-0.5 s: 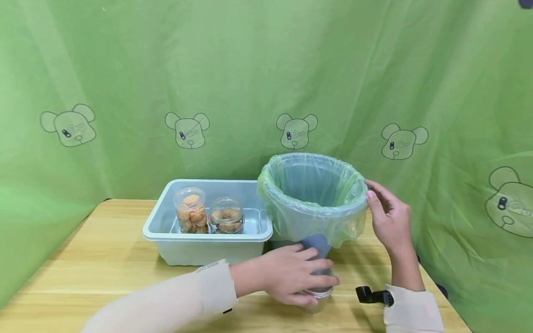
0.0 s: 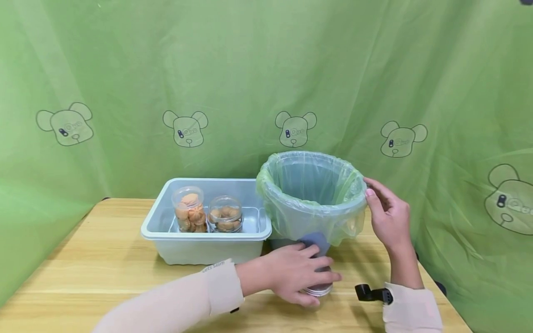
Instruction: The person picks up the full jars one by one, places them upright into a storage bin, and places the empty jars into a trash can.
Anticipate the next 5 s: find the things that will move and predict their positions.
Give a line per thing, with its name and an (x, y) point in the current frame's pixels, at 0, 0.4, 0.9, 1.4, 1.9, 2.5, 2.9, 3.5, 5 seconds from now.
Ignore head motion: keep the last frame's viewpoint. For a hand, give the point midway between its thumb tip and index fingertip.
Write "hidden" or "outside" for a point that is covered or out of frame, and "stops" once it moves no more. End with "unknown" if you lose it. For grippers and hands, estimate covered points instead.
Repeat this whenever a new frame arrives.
empty clear jar with silver lid: (312, 283) (312, 283) (312, 283) (316, 287) (317, 291) (304, 286) (290, 276) (265, 254) (277, 154)
left hand: (342, 288) (341, 289) (340, 288) (343, 291) (343, 295) (330, 293) (316, 285) (292, 263) (302, 160)

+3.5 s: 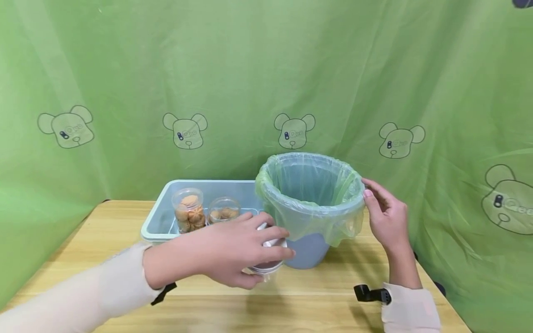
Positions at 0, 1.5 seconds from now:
empty clear jar with silver lid: (264, 254) (276, 156)
left hand: (291, 263) (301, 161)

